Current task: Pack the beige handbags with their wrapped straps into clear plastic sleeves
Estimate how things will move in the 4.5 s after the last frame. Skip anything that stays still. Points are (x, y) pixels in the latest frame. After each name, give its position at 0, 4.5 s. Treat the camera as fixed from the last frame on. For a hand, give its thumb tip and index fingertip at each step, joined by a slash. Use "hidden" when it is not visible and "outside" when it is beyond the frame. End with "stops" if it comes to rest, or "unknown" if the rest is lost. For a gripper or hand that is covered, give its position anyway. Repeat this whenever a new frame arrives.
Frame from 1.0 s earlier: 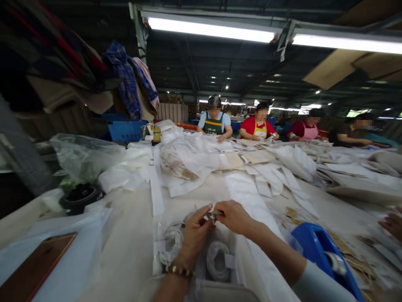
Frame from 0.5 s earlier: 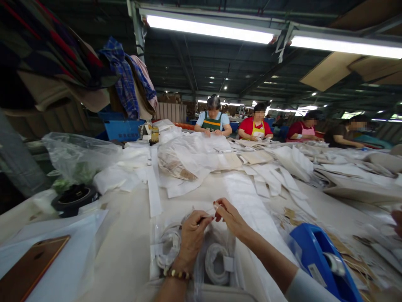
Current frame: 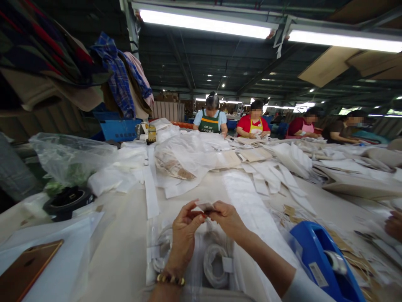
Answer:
small beige strap loop: (205, 208) (205, 222)
left hand: (202, 213)/(199, 203) outside
right hand: (208, 212)/(207, 216) outside

